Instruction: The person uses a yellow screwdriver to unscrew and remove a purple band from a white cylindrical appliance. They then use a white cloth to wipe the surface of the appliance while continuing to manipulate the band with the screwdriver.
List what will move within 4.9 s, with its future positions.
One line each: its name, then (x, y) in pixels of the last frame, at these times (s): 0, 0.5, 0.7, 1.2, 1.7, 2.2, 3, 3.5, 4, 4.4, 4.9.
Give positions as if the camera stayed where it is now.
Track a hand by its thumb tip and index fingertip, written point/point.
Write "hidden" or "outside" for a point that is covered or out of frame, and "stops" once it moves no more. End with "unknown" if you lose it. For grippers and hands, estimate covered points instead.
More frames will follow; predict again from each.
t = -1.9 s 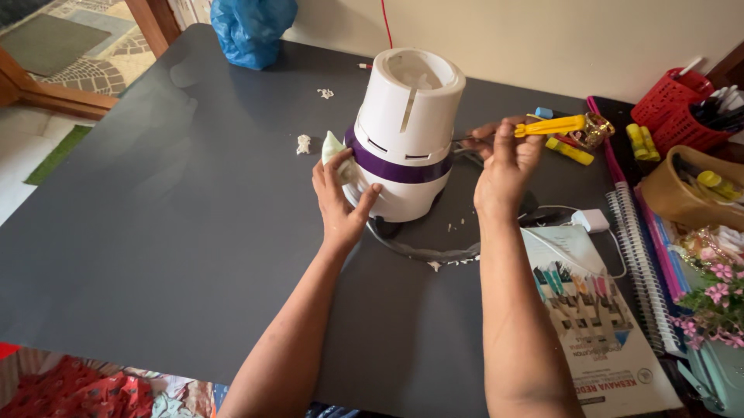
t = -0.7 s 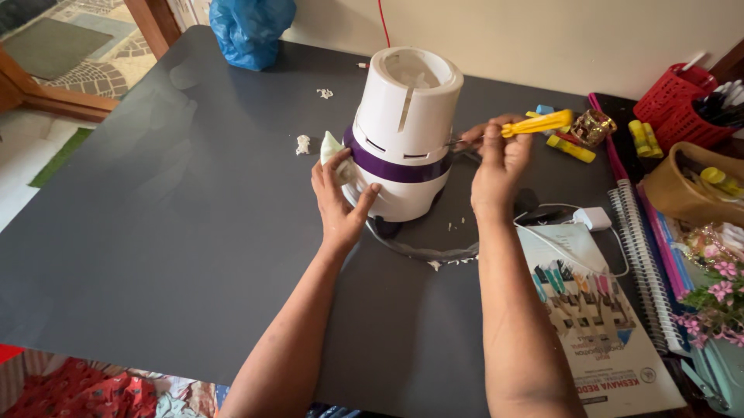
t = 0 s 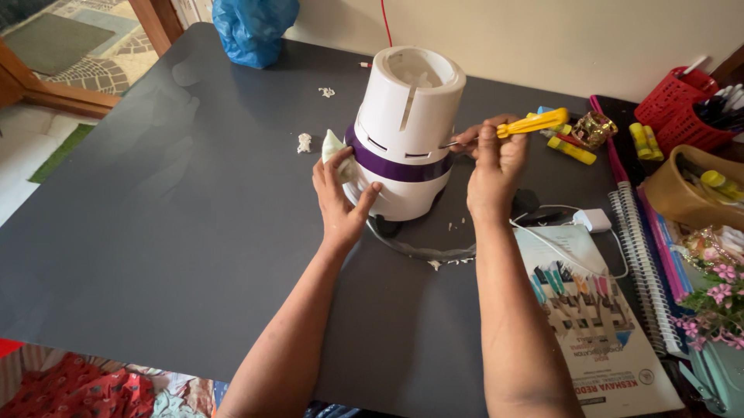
yellow screwdriver: (518, 127) (516, 125) (518, 126) (509, 124) (525, 128) (506, 126) (516, 126) (516, 127) (520, 128) (509, 129) (491, 139)
right hand: (490, 125)/(490, 124) (487, 125)/(488, 123) (491, 126)/(490, 124) (480, 127)/(481, 124) (495, 126)/(497, 123) (479, 129)/(478, 125) (488, 128)/(489, 126) (485, 127)/(485, 126) (493, 126)/(495, 124) (484, 129)/(484, 126) (461, 135)/(463, 138)

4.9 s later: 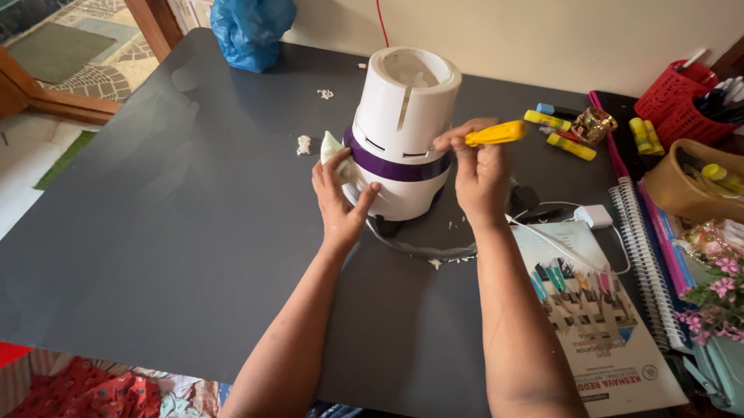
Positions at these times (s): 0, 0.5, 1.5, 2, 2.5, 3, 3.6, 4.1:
yellow screwdriver: (486, 137) (479, 134) (507, 121) (498, 127) (497, 124) (498, 130) (475, 143) (489, 130)
white cloth: (332, 154) (331, 155) (425, 158) (418, 163) (428, 172) (430, 170) (413, 157) (419, 165)
left hand: (378, 185)/(346, 151) (377, 185)/(344, 151) (433, 155)/(416, 151) (426, 164)/(406, 147) (417, 153)/(401, 166) (419, 151)/(401, 162) (428, 152)/(407, 145) (412, 178)/(401, 161)
right hand: (456, 134)/(458, 136) (456, 134)/(458, 134) (481, 125)/(483, 123) (474, 127)/(476, 125) (470, 127)/(471, 125) (470, 128)/(472, 125) (451, 137)/(452, 139) (463, 131)/(465, 133)

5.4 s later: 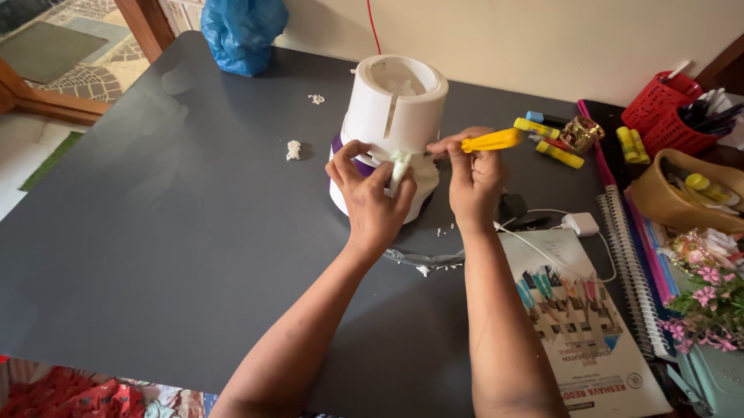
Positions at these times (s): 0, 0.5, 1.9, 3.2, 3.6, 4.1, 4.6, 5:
yellow screwdriver: (479, 144) (458, 152) (455, 156) (449, 163) (447, 161) (451, 149) (444, 140) (445, 149)
white cloth: (408, 172) (400, 172) (377, 178) (372, 176) (371, 175) (376, 175) (386, 175) (378, 177)
left hand: (405, 179)/(398, 168) (400, 182)/(393, 169) (368, 160)/(353, 166) (375, 159)/(361, 165) (377, 165)/(360, 162) (377, 172)/(343, 121) (392, 173)/(377, 159) (371, 171)/(359, 162)
right hand: (454, 140)/(456, 141) (434, 150)/(430, 156) (426, 156)/(427, 155) (422, 156)/(422, 162) (419, 155)/(420, 157) (422, 150)/(423, 153) stops

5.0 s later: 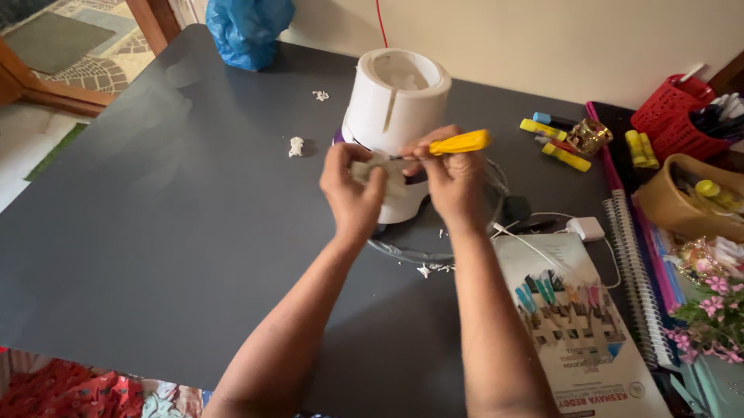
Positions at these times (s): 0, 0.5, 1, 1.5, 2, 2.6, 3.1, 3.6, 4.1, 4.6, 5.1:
yellow screwdriver: (449, 145) (437, 160) (470, 150) (442, 164) (433, 189) (452, 164) (450, 157) (446, 158) (440, 173) (530, 160) (463, 116)
white cloth: (381, 173) (375, 173) (377, 174) (352, 170) (358, 172) (358, 172) (360, 172) (360, 173) (359, 170) (355, 167) (352, 186)
left hand: (373, 167)/(362, 158) (365, 164)/(351, 140) (367, 164)/(361, 151) (339, 158)/(337, 150) (344, 160)/(343, 154) (343, 161)/(343, 153) (343, 160)/(343, 153) (343, 161)/(344, 154) (342, 163)/(338, 135) (351, 165)/(340, 132) (328, 182)/(324, 161)
right hand: (423, 141)/(423, 146) (412, 154)/(411, 152) (439, 140)/(441, 141) (414, 153)/(415, 155) (412, 163)/(413, 170) (424, 149)/(420, 154) (418, 148)/(415, 151) (415, 148)/(414, 152) (402, 156)/(414, 159) (510, 137)/(506, 136) (449, 128)/(444, 122)

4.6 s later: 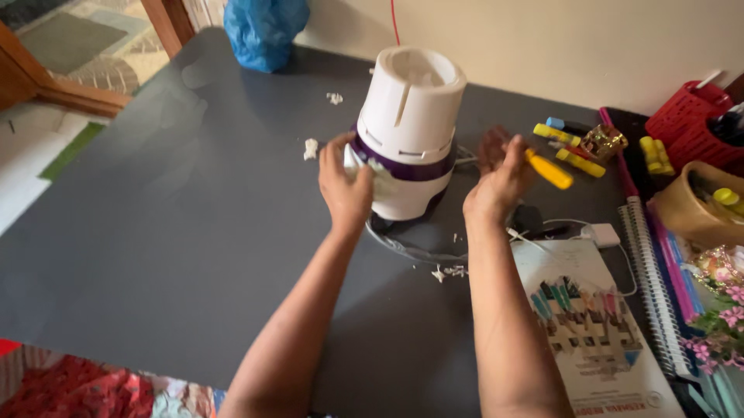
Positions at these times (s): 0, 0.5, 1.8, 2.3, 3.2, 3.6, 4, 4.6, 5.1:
yellow screwdriver: (539, 164) (471, 121) (505, 168) (447, 144) (340, 108) (359, 135) (388, 144) (370, 86) (370, 118)
white appliance with purple band: (407, 135) (401, 137) (398, 122) (398, 122) (398, 122) (403, 127) stops
white cloth: (365, 171) (361, 189) (332, 161) (360, 170) (416, 190) (471, 145) stops
left hand: (361, 168)/(350, 136) (337, 185)/(333, 165) (310, 145)/(314, 154) (409, 165)/(412, 149) (366, 124)/(373, 121) (376, 138)/(380, 131) (385, 143)/(393, 132) (393, 120)/(378, 104) (401, 122)/(382, 119)
right hand: (519, 141)/(515, 140) (458, 133)/(453, 126) (491, 161)/(476, 166) (429, 161)/(405, 160) (414, 194)/(424, 199) (415, 179)/(453, 141) (405, 187)/(446, 146) stops

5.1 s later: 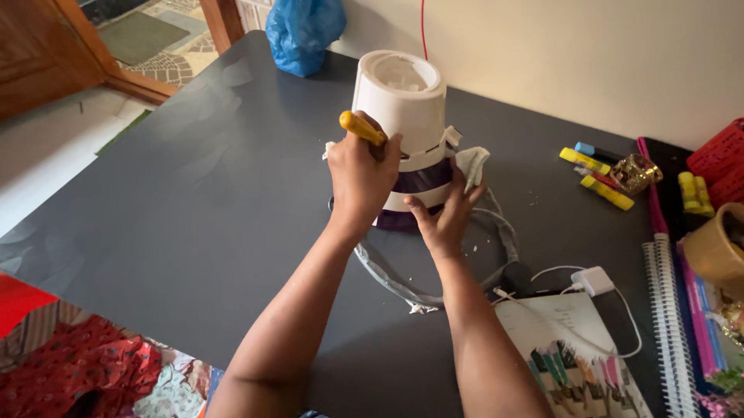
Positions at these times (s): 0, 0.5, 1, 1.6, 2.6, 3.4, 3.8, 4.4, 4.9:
yellow screwdriver: (365, 130) (355, 156) (370, 140) (405, 174) (371, 151) (370, 156) (370, 156) (384, 154) (404, 180)
left hand: (398, 136)/(377, 132) (388, 156)/(376, 154) (387, 149)/(388, 141) (399, 168)/(408, 157) (388, 155)/(389, 151) (387, 156)/(387, 152) (387, 159)/(389, 152) (388, 150)/(397, 144) (401, 171)/(409, 156)

